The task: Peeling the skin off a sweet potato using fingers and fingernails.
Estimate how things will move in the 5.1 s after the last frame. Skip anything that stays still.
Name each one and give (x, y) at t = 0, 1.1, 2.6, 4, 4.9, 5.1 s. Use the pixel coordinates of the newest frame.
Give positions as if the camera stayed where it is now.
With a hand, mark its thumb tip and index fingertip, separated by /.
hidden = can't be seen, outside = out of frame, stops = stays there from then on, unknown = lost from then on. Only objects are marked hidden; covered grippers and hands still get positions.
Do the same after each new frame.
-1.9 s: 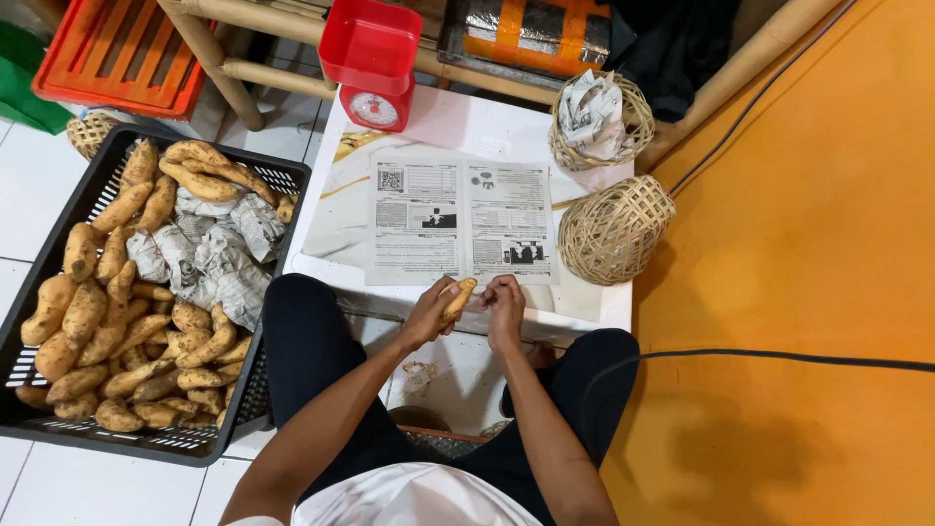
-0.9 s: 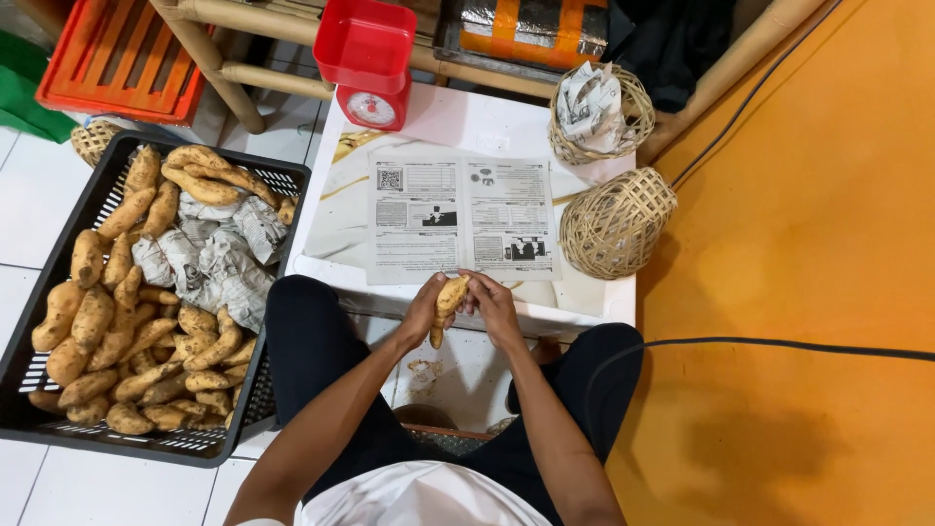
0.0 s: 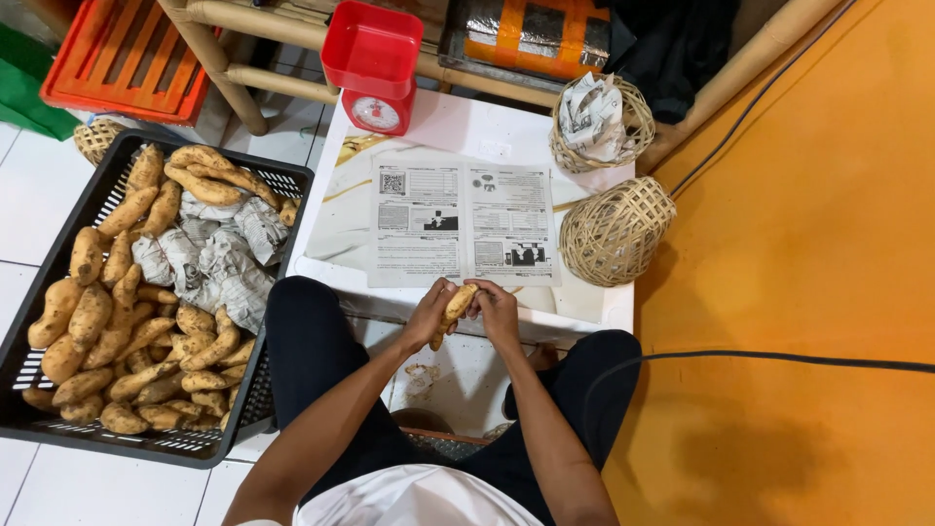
left hand: (452, 282)/(458, 296) (449, 279)/(457, 291) (430, 273)/(453, 287) (456, 292)/(463, 280) (463, 300)/(468, 285) (465, 300)/(469, 285)

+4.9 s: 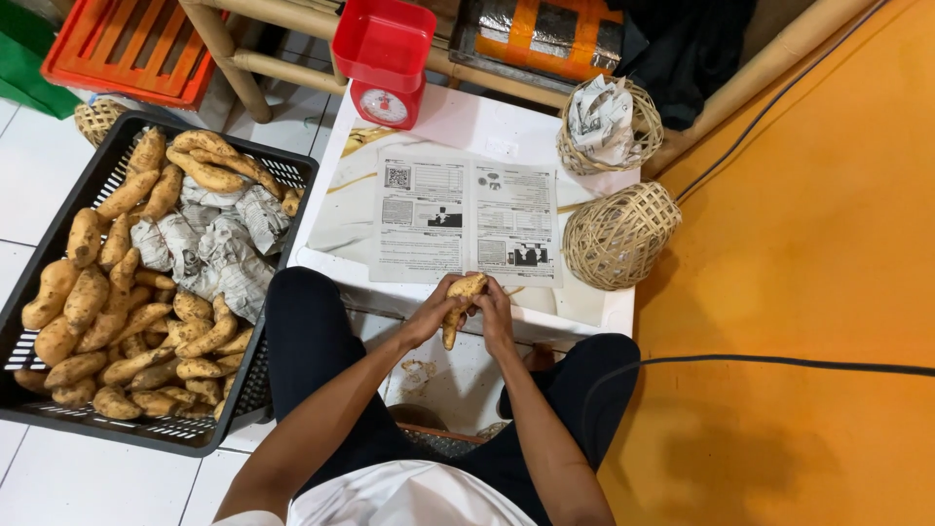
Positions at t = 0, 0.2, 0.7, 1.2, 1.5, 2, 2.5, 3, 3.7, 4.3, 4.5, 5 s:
left hand: (465, 298)/(470, 283) (467, 298)/(471, 283) (466, 298)/(469, 281) (464, 296)/(463, 280) (464, 287)/(462, 282) (469, 294)/(469, 276) (448, 276)/(459, 283) (466, 291)/(468, 280) (456, 280)/(464, 285) (455, 278)/(464, 288) (454, 278)/(464, 287) (464, 285)/(472, 286)

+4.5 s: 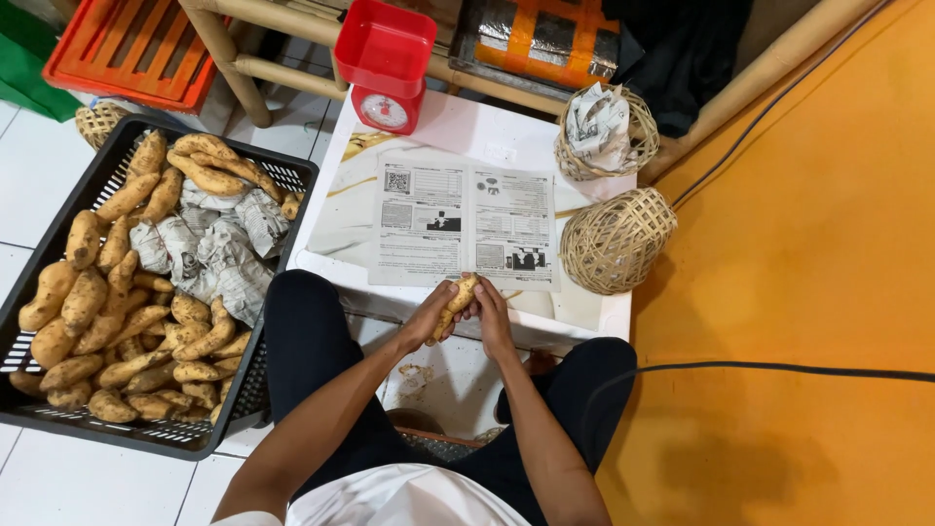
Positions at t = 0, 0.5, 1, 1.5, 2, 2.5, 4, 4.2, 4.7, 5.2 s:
left hand: (455, 282)/(464, 291) (465, 289)/(472, 290) (454, 287)/(468, 294) (462, 287)/(467, 297) (454, 280)/(449, 272) (448, 276)/(456, 293) (463, 283)/(468, 286) (463, 284)/(474, 284) (463, 310)/(479, 284) (472, 298)/(474, 283)
right hand: (477, 285)/(466, 272) (482, 283)/(474, 277) (474, 283)/(466, 275) (468, 289)/(486, 277) (460, 298)/(473, 282) (444, 315)/(441, 301) (461, 300)/(447, 298) (465, 294)/(450, 299) (474, 300)/(460, 300) (470, 299)/(459, 310)

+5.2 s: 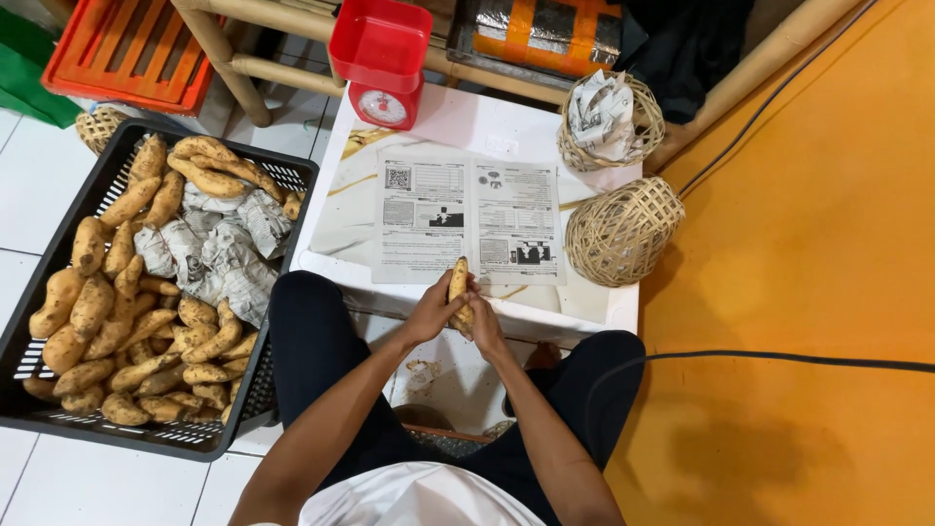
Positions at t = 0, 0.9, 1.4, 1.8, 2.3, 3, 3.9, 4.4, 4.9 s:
tapered yellow-brown sweet potato: (460, 297) (449, 305) (455, 296) (449, 305) (436, 310) stops
left hand: (471, 295)/(473, 280) (442, 267)/(455, 290) (451, 279)/(463, 261) (449, 272)/(460, 282) (415, 256)/(437, 275) (434, 263)/(447, 266) (439, 274)/(455, 273) stops
right hand: (470, 296)/(458, 307) (445, 305)/(442, 309) (440, 313)/(445, 309) (431, 323)/(439, 314) (438, 317)/(432, 302) (434, 315)/(437, 292) (429, 321)/(438, 291) stops

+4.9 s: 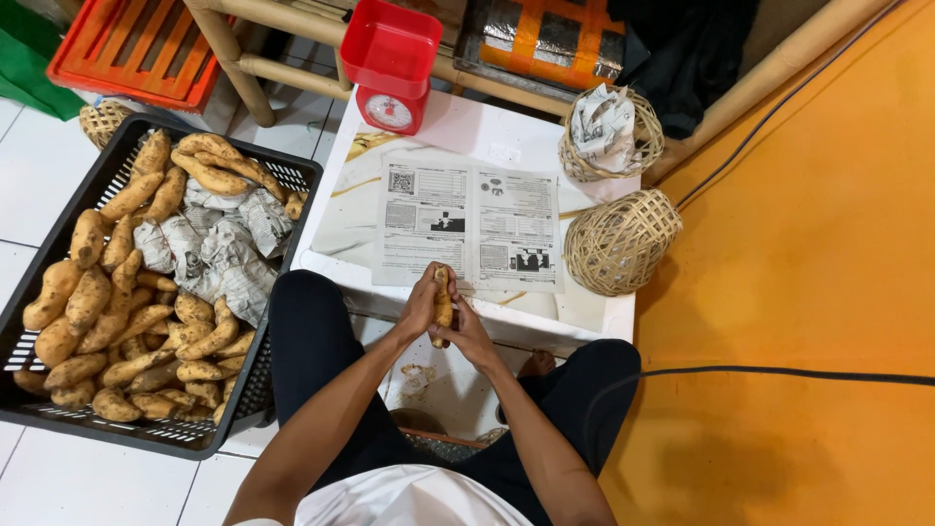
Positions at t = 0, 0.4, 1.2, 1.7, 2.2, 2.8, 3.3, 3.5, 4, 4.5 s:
tapered yellow-brown sweet potato: (441, 307) (441, 311) (454, 308) (452, 316) (451, 310) (448, 311) (439, 303) (438, 297) (438, 308) (453, 283)
left hand: (443, 281)/(456, 277) (437, 268)/(451, 284) (454, 282)/(460, 269) (445, 271)/(455, 284) (448, 268)/(461, 287) (444, 269)/(462, 276) (424, 260)/(445, 283) (423, 260)/(443, 269) (438, 265)/(443, 285) (463, 288)/(461, 269)
right hand: (429, 325)/(438, 296) (425, 331)/(429, 305) (450, 311)/(444, 297) (439, 326)/(436, 307) (436, 320)/(444, 284) (451, 306)/(437, 313) (442, 313)/(439, 305) (441, 313)/(435, 308) (435, 328)/(430, 311) (452, 304)/(447, 302)

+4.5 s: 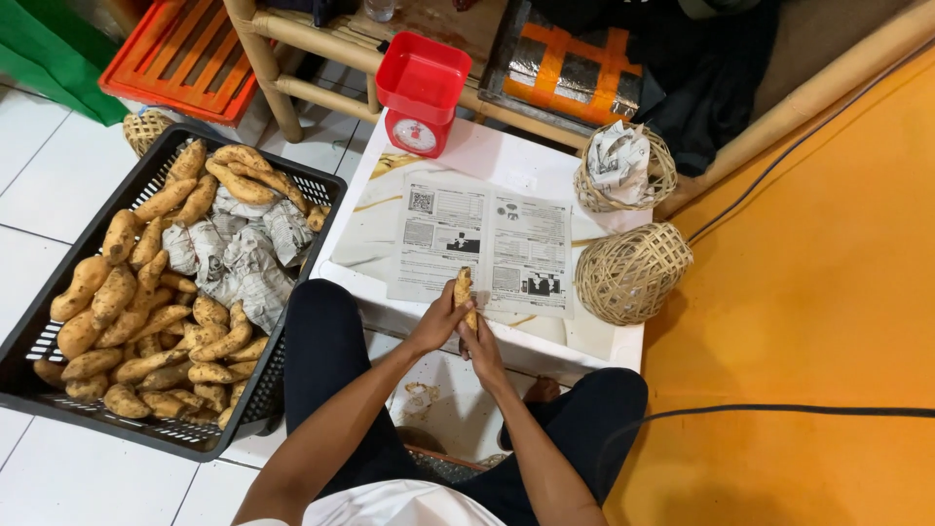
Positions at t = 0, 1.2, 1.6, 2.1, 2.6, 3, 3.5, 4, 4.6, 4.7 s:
left hand: (474, 304)/(472, 285) (488, 319)/(483, 299) (449, 279)/(457, 279) (465, 291)/(470, 276) (456, 282)/(475, 278) (436, 274)/(464, 282) (468, 293)/(478, 296) (461, 283)/(484, 282) (486, 307)/(481, 286) (479, 295)/(478, 285)
right hand: (462, 319)/(457, 316) (494, 306)/(463, 308) (458, 320)/(449, 335) (468, 317)/(457, 345) (466, 319)/(459, 335) (458, 324)/(444, 323) (478, 309)/(464, 341) (480, 304)/(464, 327) (477, 310)/(461, 319) (475, 311)/(457, 320)

